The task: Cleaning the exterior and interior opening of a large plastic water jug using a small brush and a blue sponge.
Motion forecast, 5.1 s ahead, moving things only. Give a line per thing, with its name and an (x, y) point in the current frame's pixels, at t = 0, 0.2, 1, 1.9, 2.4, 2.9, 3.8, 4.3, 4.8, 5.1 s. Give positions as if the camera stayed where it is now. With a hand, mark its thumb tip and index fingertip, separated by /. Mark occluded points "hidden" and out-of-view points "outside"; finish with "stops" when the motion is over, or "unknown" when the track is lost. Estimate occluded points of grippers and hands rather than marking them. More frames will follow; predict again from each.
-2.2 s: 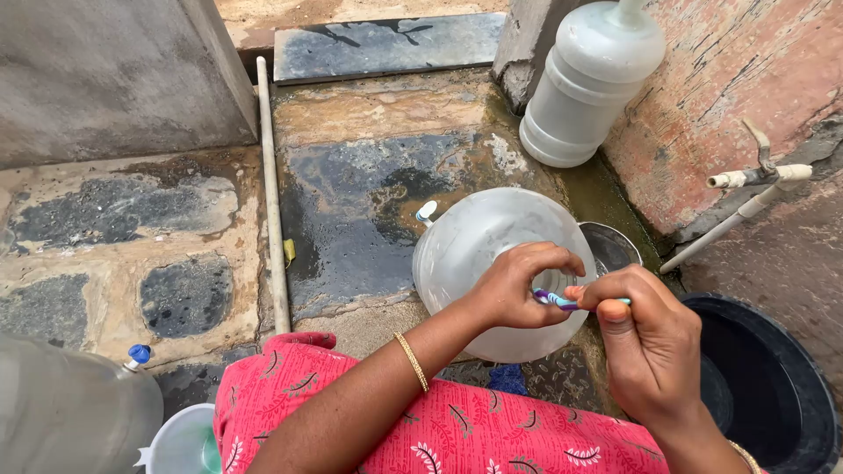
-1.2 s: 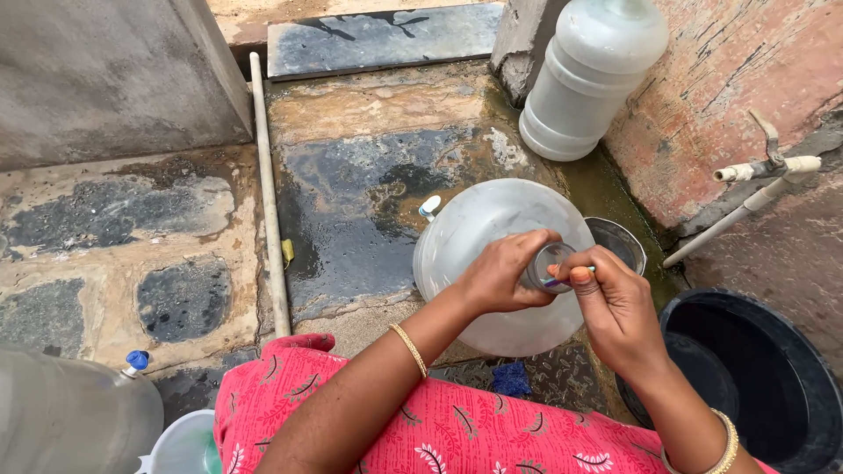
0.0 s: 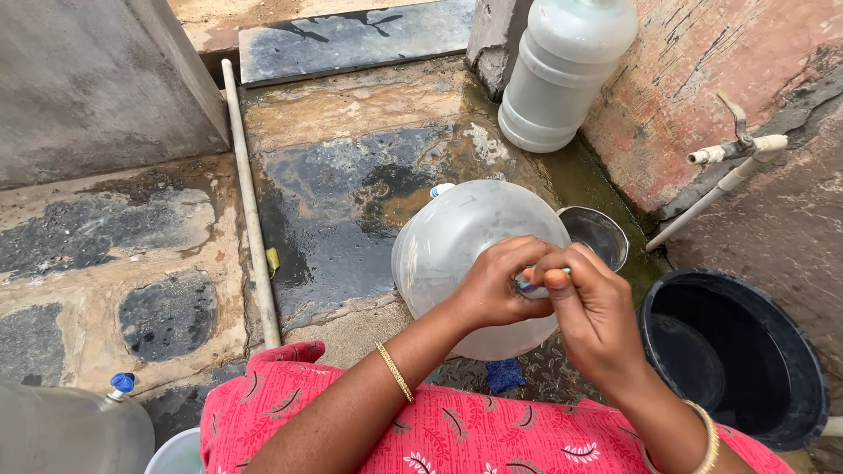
large translucent water jug with white tap: (482, 265) (482, 267) (487, 267) (496, 268) (490, 267) (499, 261) (517, 272) (502, 266) (488, 269) (493, 272)
blue and purple toothbrush: (540, 279) (552, 293) hidden (576, 292) (531, 298) (553, 298) (565, 296) (546, 273) (563, 297) (549, 297)
left hand: (554, 303)/(558, 262) (557, 302)/(562, 257) (562, 311)/(557, 259) (557, 314)/(560, 265) (524, 317)/(555, 270) (559, 292)/(555, 253) (567, 324)/(574, 276) (545, 297)/(544, 241) (546, 312)/(570, 272) (548, 317)/(562, 278)
right hand: (548, 269)/(542, 280) (596, 282)/(580, 283) (541, 292)/(559, 296) (625, 297)/(618, 312) (537, 299)/(537, 294) (568, 327)/(570, 331) (579, 319)/(585, 318) (552, 296)/(555, 284) (580, 303)/(576, 301) (562, 299)/(568, 296)

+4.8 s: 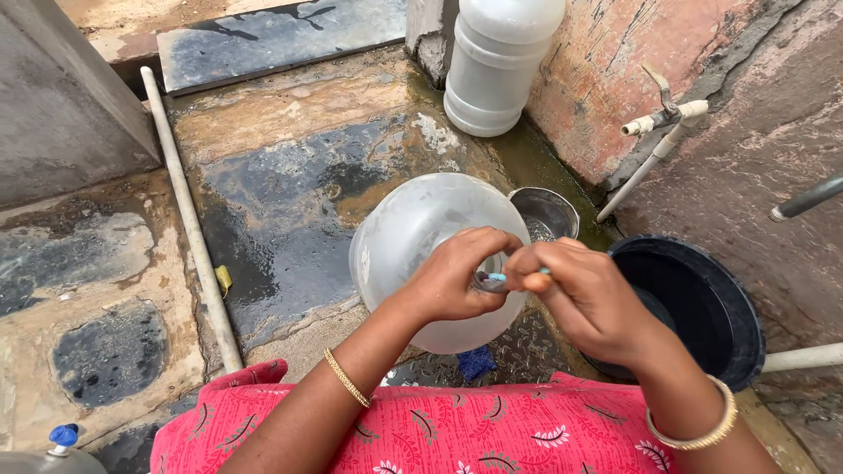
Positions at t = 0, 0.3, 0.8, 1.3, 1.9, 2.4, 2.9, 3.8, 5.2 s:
blue and purple toothbrush: (507, 276) (496, 278) (514, 286) (495, 281) (478, 276) (494, 278) (497, 280) (480, 273) (483, 284)
left hand: (499, 292)/(516, 252) (501, 297)/(510, 258) (496, 303)/(515, 263) (497, 291)/(489, 199) (498, 284)/(512, 219) (514, 295)/(511, 252) stops
right hand: (523, 280)/(520, 279) (508, 278)/(514, 275) (535, 305)/(538, 307) (481, 288)/(486, 280) (471, 282)/(477, 279) (493, 274)/(501, 279) (513, 285)/(516, 291) (493, 282)/(504, 276) (484, 296)/(492, 295)

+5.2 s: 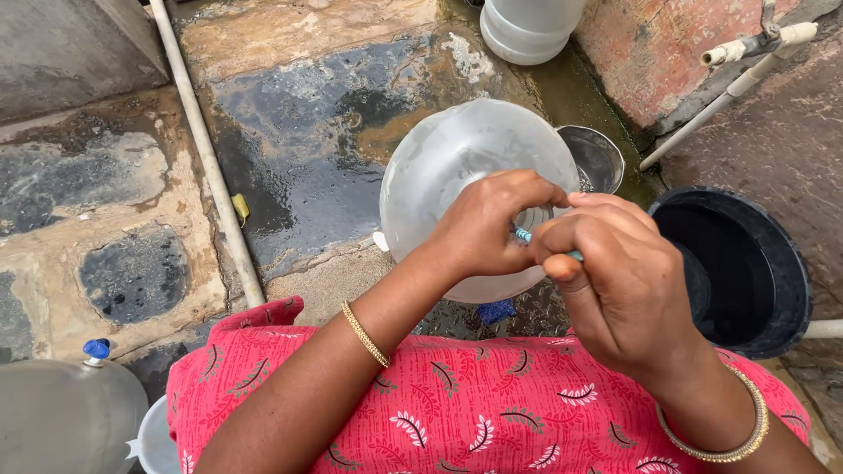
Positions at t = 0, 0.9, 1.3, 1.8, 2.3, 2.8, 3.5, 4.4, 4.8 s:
large translucent water jug with white tap: (478, 198) (479, 199) (479, 196) (481, 198) (479, 199) (451, 202) (446, 206) (474, 203) (454, 201)
blue and purple toothbrush: (537, 241) (528, 238) (553, 239) (520, 216) (528, 218) (537, 221) (538, 225) (528, 229) (531, 224)
left hand: (547, 246)/(562, 201) (548, 237)/(555, 203) (550, 229)/(558, 192) (551, 225)/(547, 188) (545, 227)/(539, 167) (541, 227)/(555, 174) (538, 238)/(552, 189) (524, 243)/(549, 173) (539, 235)/(550, 189)
right hand: (539, 255)/(546, 254) (536, 250)/(547, 251) (577, 217)/(584, 233) (529, 213)/(541, 208) (510, 225)/(533, 222) (558, 204)/(566, 209) (561, 206)/(571, 218) (517, 222)/(542, 219) (544, 216)/(549, 213)

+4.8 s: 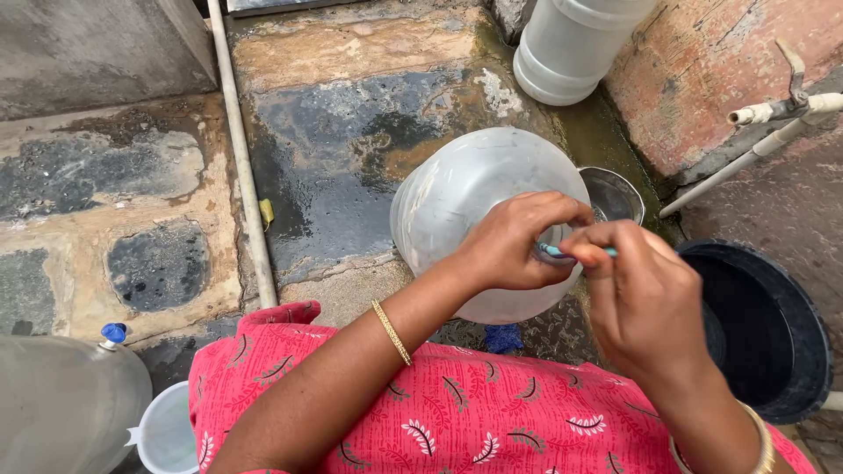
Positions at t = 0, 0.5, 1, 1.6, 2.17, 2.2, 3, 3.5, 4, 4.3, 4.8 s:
large translucent water jug with white tap: (491, 222) (498, 226) (499, 228) (511, 237) (460, 200) (448, 205) (536, 162) (487, 176) (455, 181) (477, 218) (482, 237)
blue and purple toothbrush: (570, 252) (573, 258) (550, 246) (724, 339) outside (823, 426) hidden hidden hidden hidden hidden
blue scrubbing sponge: (503, 337) (503, 337) (503, 337) (503, 337) (503, 337) (503, 337) (503, 337) (506, 346) (486, 330) (505, 323) (574, 157)
left hand: (571, 263)/(586, 221) (565, 270)/(587, 230) (571, 277)/(589, 234) (557, 292)/(590, 245) (448, 198)/(463, 154) (451, 199)/(466, 155) (529, 187)/(555, 133) (513, 173)/(522, 135) (517, 161)/(504, 138) (536, 166)/(517, 140) (550, 157)/(534, 130)
right hand: (584, 245)/(589, 243) (590, 256)/(595, 260) (566, 262)/(580, 256) (545, 268)/(557, 263) outside outside (588, 350)/(593, 348) (514, 334)/(513, 328) (493, 333)/(501, 313) (516, 329)/(517, 321) (599, 173)/(586, 162)

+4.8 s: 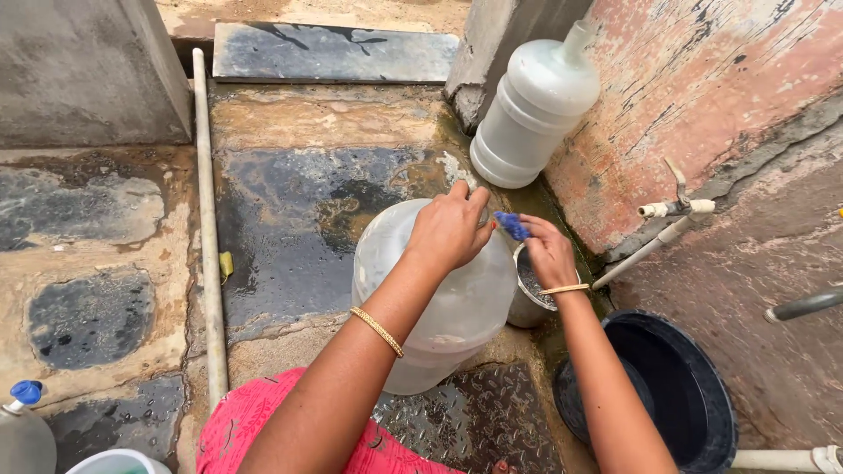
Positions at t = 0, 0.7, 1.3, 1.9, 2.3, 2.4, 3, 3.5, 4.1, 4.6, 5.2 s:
large translucent water jug with white tap: (435, 292) (423, 285) (425, 283) (437, 283) (428, 278) (431, 276) (451, 287) (407, 276) (402, 281) (399, 281) (400, 271)
blue scrubbing sponge: (511, 225) (460, 254) (448, 270) (460, 292) (481, 271) (448, 281) (527, 267) (478, 256) (471, 260) (483, 298) (482, 288)
left hand: (491, 225)/(478, 202) (483, 213)/(468, 192) (488, 205)/(473, 191) (491, 213)/(481, 211) (485, 199)/(477, 195) (482, 198)/(475, 195) (505, 222)/(490, 221) (393, 181)/(386, 182) (377, 183)/(369, 181) (368, 178)/(359, 181) (366, 175)/(359, 175)
right hand: (532, 239)/(521, 229) (460, 265)/(471, 235) (449, 277)/(466, 245) (415, 325)/(434, 284) (461, 294)/(475, 263) (413, 324)/(421, 290) (534, 271)/(534, 256) (465, 283)/(470, 258) (488, 264)/(471, 254) (491, 293)/(485, 294) (500, 296)/(476, 279)

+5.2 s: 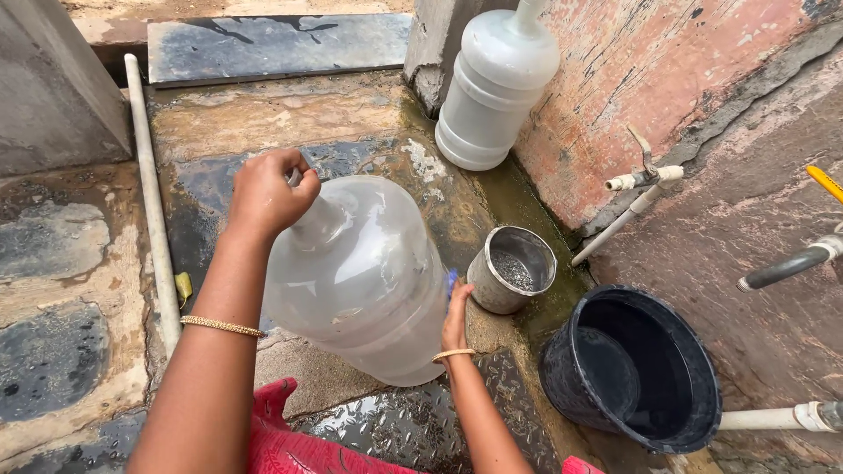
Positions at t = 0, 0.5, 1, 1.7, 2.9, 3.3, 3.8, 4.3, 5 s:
blue scrubbing sponge: (452, 283) (451, 285) (444, 287) (483, 314) (427, 245) (422, 217) (439, 235) (435, 230) (433, 272)
left hand: (309, 178)/(303, 179) (306, 181)/(299, 182) (297, 180)/(290, 182) (294, 187)/(273, 188) (267, 178)/(263, 177) (284, 173)/(281, 175) (283, 177)/(281, 178) (292, 174)/(287, 178) (266, 180)/(261, 184)
right hand: (474, 288)/(450, 272) (475, 284)/(454, 276) (472, 279)/(452, 285) (509, 300)/(484, 313) (447, 259)/(436, 237) (439, 222)/(437, 217) (442, 249)/(448, 243) (454, 240)/(445, 220) (411, 312)/(435, 266)

